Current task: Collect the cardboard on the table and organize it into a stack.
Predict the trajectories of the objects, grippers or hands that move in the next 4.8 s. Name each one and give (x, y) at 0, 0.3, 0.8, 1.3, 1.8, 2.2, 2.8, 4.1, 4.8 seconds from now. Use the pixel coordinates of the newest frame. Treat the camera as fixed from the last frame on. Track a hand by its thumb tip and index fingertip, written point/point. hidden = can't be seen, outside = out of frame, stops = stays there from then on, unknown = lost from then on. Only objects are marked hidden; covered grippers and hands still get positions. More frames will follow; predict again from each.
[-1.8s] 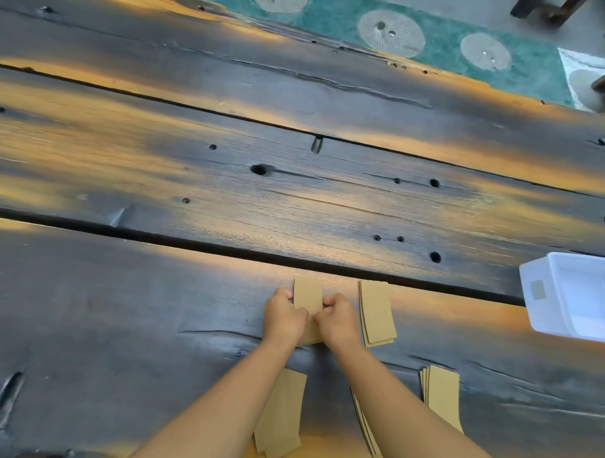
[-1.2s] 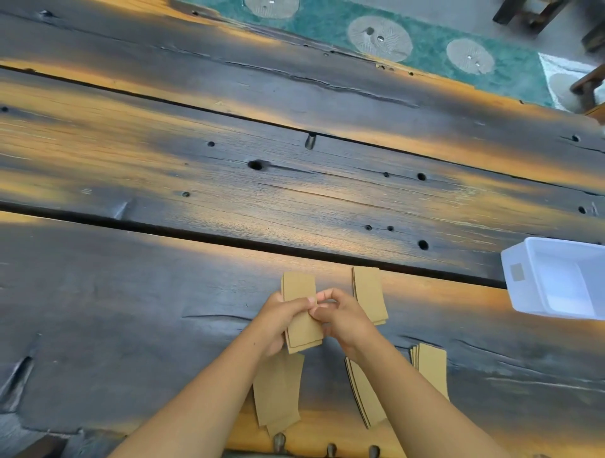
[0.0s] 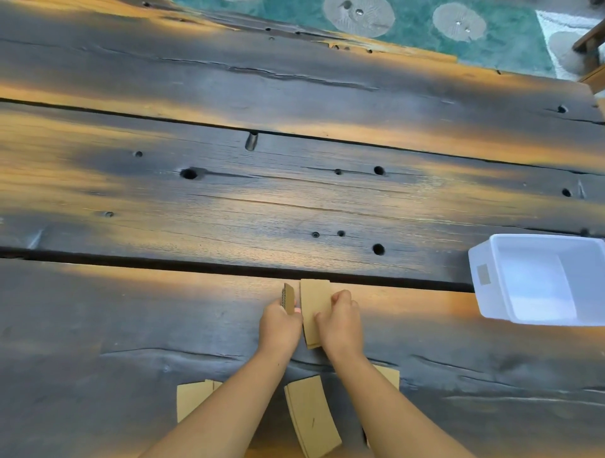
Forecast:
brown cardboard stack: (288, 302) (287, 314) (236, 378) (188, 427) (169, 448) (163, 432) (166, 425) (234, 428) (273, 430)
brown cardboard stack: (316, 312) (316, 314) (268, 361) hidden hidden hidden hidden hidden hidden
brown cardboard stack: (194, 399) (194, 399) (194, 399) (198, 409) (201, 419) (204, 427) (211, 430) hidden hidden
left hand: (298, 308)/(301, 306) (299, 311)/(298, 305) (257, 345)/(256, 345) (196, 408)/(211, 393) (185, 443)/(188, 424) (178, 435)/(177, 428) (184, 432)/(185, 428) (248, 416)/(245, 404) (285, 424)/(286, 419)
right hand: (322, 310)/(332, 299) (317, 313)/(322, 309) (264, 364)/(263, 359) (180, 428)/(195, 411) (176, 452)/(178, 400) (213, 431)/(225, 399) (217, 424)/(226, 417) (243, 415)/(255, 408) (323, 415)/(330, 393)

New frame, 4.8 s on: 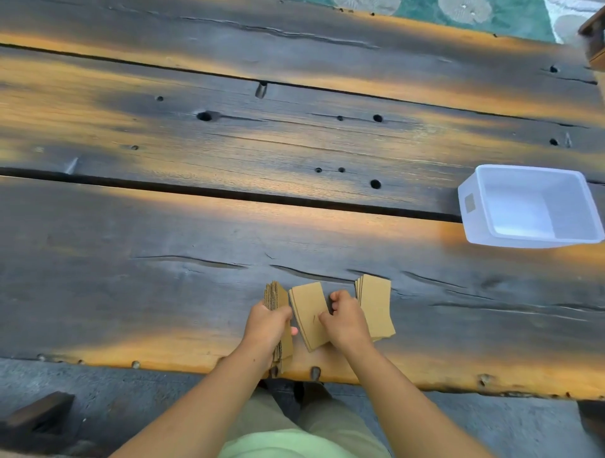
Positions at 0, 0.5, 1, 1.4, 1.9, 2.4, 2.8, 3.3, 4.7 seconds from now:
brown cardboard stack: (279, 317) (277, 319) (268, 309) (252, 310) (311, 311) (341, 314) (344, 312) (342, 311) (357, 277)
brown cardboard stack: (310, 314) (311, 317) (306, 302) (285, 304) hidden hidden hidden hidden hidden
brown cardboard stack: (375, 306) (375, 306) (375, 306) (375, 306) (375, 306) (371, 307) (368, 307) (367, 310) (380, 265)
left hand: (289, 313)/(290, 310) (288, 314)/(287, 311) (285, 285)/(286, 294) (276, 284)/(284, 288) (337, 292)/(330, 294) (359, 304)/(350, 300) (356, 305)/(353, 301) (355, 305)/(355, 305) (381, 250)/(372, 257)
right hand: (322, 312)/(328, 299) (323, 315)/(320, 314) (315, 304)/(315, 305) (291, 304)/(289, 303) (324, 307)/(324, 296) (374, 307)/(375, 298) (385, 308)/(393, 300) (381, 314)/(384, 310) (398, 269)/(391, 258)

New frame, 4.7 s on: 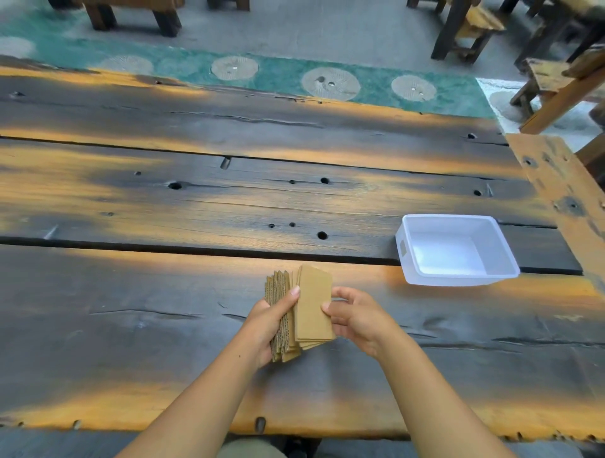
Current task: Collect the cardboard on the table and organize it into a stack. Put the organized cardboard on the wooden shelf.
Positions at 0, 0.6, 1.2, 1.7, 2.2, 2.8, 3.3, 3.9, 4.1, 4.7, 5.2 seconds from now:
brown cardboard stack: (285, 316) (297, 324) (299, 317) (394, 363) outside hidden hidden hidden hidden hidden hidden
left hand: (300, 290)/(303, 299) (307, 301)/(313, 310) (316, 300)/(318, 309) (419, 356)/(416, 358) outside unknown
right hand: (322, 307)/(316, 298) (314, 320)/(305, 315) (318, 318)/(306, 318) (411, 373)/(403, 353) outside unknown

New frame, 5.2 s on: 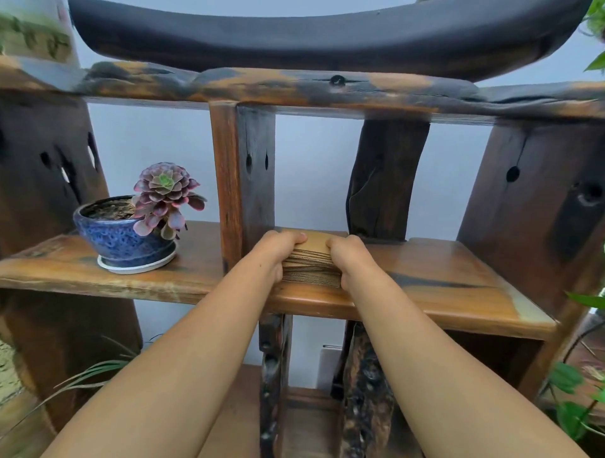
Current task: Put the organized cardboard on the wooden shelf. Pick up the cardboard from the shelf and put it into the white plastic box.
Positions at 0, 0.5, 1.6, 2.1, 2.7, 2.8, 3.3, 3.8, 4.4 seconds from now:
brown cardboard stack: (311, 251) (311, 256) (314, 258) (334, 277) hidden hidden hidden hidden hidden
left hand: (309, 238)/(297, 241) (305, 229)/(293, 237) (296, 247)/(293, 250) (313, 276)/(317, 273) unknown
right hand: (333, 243)/(332, 242) (333, 233)/(345, 241) (326, 242)/(331, 245) (355, 263)/(355, 259) outside unknown

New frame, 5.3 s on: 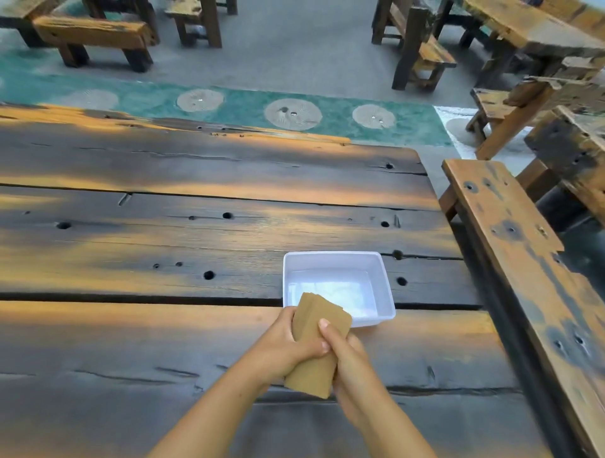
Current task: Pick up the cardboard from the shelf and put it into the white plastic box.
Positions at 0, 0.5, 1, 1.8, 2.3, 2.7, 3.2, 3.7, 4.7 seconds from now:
brown cardboard stack: (317, 345) (322, 347) (328, 341) (320, 341) (335, 305) (338, 306) (335, 276) (327, 270) (331, 268)
left hand: (330, 346)/(316, 319) (336, 340)/(323, 326) (342, 336)/(328, 320) (337, 341)/(328, 288) (333, 291)/(315, 282) (334, 293)/(317, 287) (325, 280)/(326, 275) (318, 272)/(315, 273) (320, 263)/(321, 272)
right hand: (315, 325)/(310, 322) (321, 334)/(314, 323) (328, 327)/(317, 319) (334, 334)/(328, 304) (347, 307)/(344, 294) (354, 313)/(343, 301) (347, 277)/(342, 278) (337, 272)/(340, 270) (342, 269)/(340, 274)

